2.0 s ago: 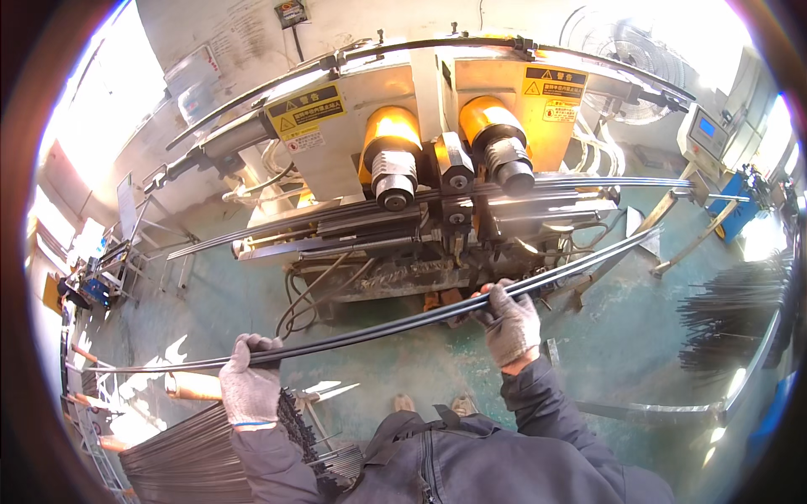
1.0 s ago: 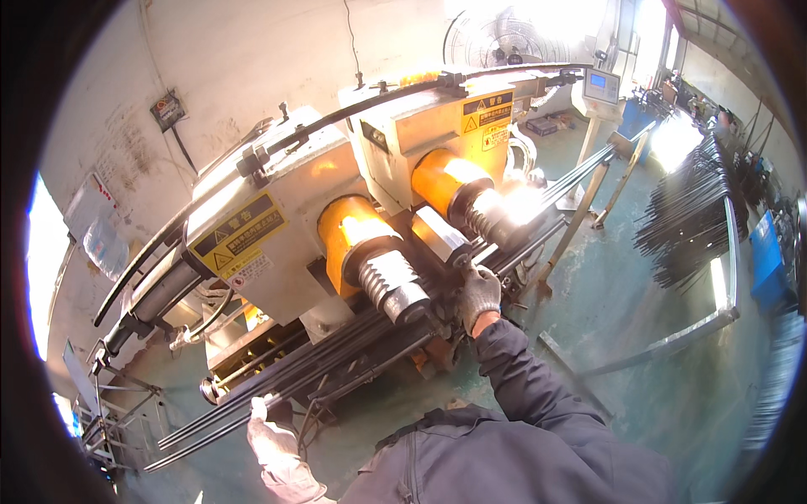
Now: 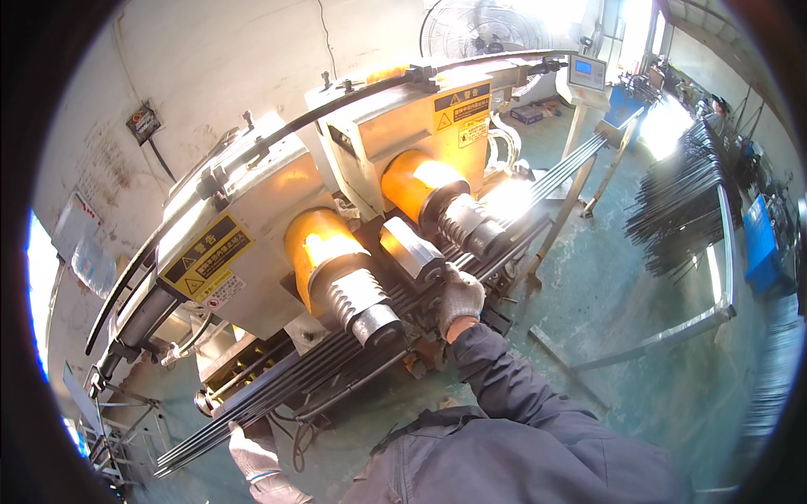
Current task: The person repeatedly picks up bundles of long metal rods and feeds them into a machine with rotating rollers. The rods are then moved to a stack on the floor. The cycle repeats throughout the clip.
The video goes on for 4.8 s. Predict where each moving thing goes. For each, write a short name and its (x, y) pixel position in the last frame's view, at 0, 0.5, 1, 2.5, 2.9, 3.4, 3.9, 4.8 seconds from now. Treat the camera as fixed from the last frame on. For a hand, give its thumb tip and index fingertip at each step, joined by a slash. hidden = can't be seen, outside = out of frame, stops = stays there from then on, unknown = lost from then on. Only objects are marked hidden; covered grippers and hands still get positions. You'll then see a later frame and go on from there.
bundle of long dark metal rods: (410, 305) (406, 303) (409, 299) (383, 317) (368, 323) (434, 298) (423, 298) (423, 298)
left hand: (226, 422)/(237, 405) (240, 407)/(251, 393) (247, 413)/(253, 399) (167, 461)/(170, 455) (168, 461)/(162, 457) (161, 467)/(164, 458) (248, 482)/(240, 478) (351, 451)/(350, 451)
right hand: (448, 267)/(443, 275) (436, 270)/(435, 285) (435, 276)/(437, 290) (471, 384)/(476, 388) (461, 392)/(467, 398) (471, 415)/(480, 420) (475, 415)/(485, 419) (515, 411)/(525, 411)

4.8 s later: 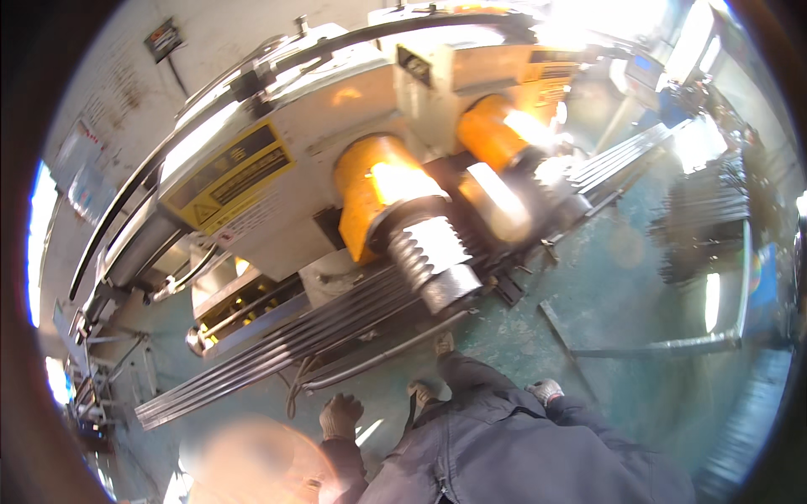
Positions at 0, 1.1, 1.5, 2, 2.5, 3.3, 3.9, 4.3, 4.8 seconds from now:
bundle of long dark metal rods: (479, 249) (477, 242) (514, 250) (511, 256) (504, 267) (506, 260) (506, 255) (466, 253) (435, 259)
left hand: (352, 408)/(350, 407) (193, 383)/(200, 373) (74, 325)/(82, 321) unknown
right hand: (524, 387)/(532, 389) (584, 156)/(595, 136) (624, 83)/(641, 65) outside outside outside outside (590, 215)/(603, 198) (491, 236)/(483, 220)

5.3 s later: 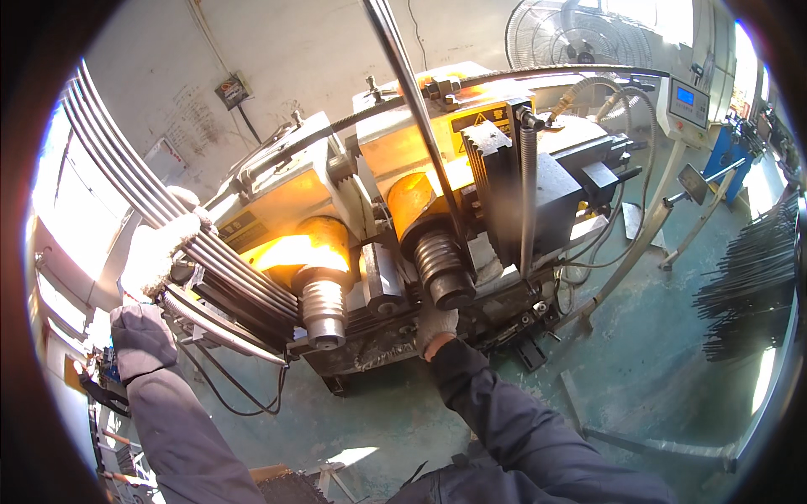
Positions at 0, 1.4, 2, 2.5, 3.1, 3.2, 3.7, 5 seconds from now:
bundle of long dark metal rods: (385, 321) (777, 355) hidden hidden hidden hidden hidden hidden
left hand: (190, 221)/(189, 204) (536, 476)/(536, 466) outside outside outside outside outside outside
right hand: (415, 307)/(418, 292) (774, 376)/(773, 374) (634, 461)/(638, 457) outside outside outside/(266, 502) outside outside

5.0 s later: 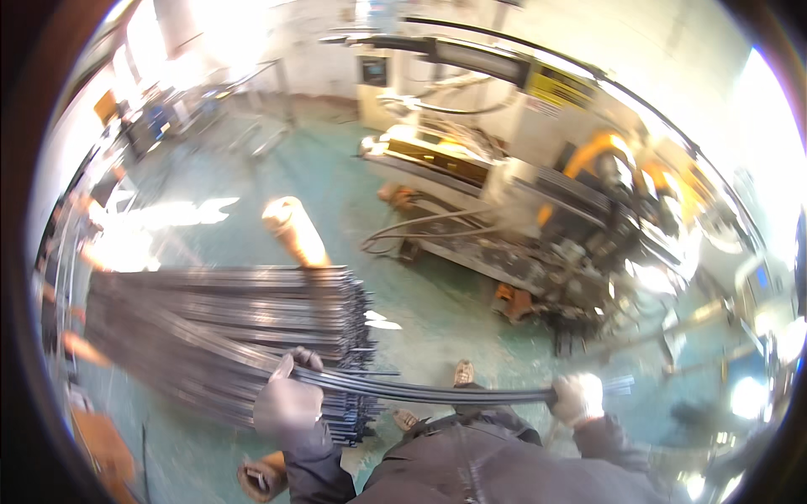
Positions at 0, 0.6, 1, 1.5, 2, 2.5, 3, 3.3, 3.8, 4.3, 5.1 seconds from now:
bundle of long dark metal rods: (303, 374) (533, 281) (571, 243) (569, 218) (576, 219) (590, 226) (587, 235) (584, 238) (609, 225) (615, 222) (624, 220)
left hand: (286, 353)/(296, 353) (429, 227)/(427, 221) (438, 125)/(437, 129) (413, 116)/(420, 125) (429, 117)/(432, 126) (468, 145)/(473, 156) (456, 141)/(465, 145) (458, 141)/(468, 145) unknown
right hand: (552, 396)/(559, 393) (619, 327)/(613, 309) (644, 286)/(640, 280) (640, 250)/(638, 243) (635, 231)/(633, 236) (612, 239)/(619, 238) (620, 234)/(621, 237) (630, 233)/(614, 240) (626, 226)/(616, 229) (637, 245)/(634, 245) (690, 261)/(690, 274)

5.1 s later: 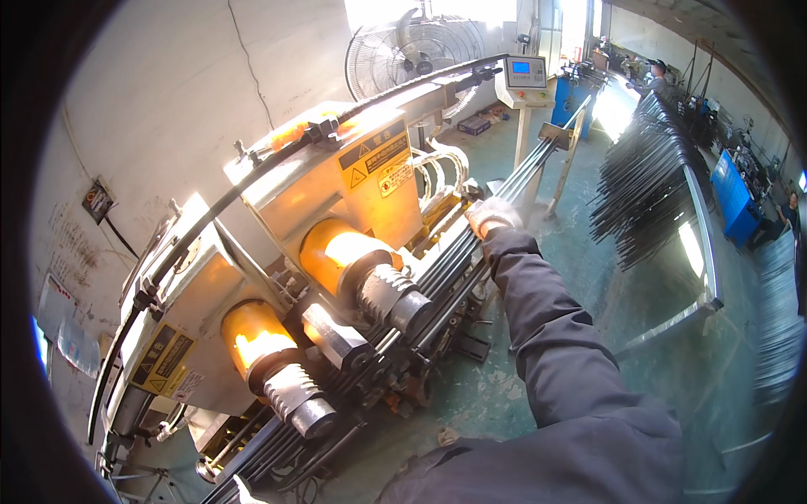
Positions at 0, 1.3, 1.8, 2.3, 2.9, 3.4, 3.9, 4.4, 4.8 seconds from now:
single long dark metal rod: hidden hidden (379, 364) (361, 404) (343, 481) outside hidden hidden hidden
right hand: (466, 207)/(480, 210) (481, 208)/(486, 215) (485, 204)/(488, 198) (514, 228)/(508, 228) (547, 245)/(544, 251) (550, 259)/(553, 255) (560, 322)/(554, 307) outside outside

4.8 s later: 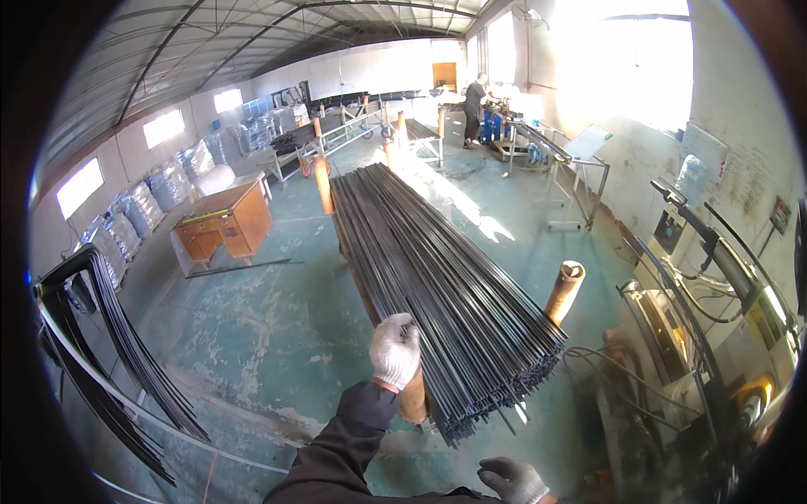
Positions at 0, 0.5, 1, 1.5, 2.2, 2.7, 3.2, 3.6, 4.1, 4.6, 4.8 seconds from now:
single long dark metal rod: hidden (440, 269) (450, 268) (485, 321) (631, 460) (708, 466) (714, 448) (715, 452) (711, 461) stops
left hand: (416, 330)/(412, 322) (432, 347)/(422, 348) (423, 347)/(417, 349) (440, 347)/(431, 349) (522, 289)/(530, 290) (694, 338)/(690, 344) (677, 309)/(675, 322) (679, 318)/(682, 333) (683, 316)/(685, 327) (682, 321)/(682, 331) (678, 317)/(678, 326)
right hand: (483, 474)/(482, 465) (517, 389)/(522, 384) (500, 373)/(503, 375) (600, 468)/(600, 465) unknown

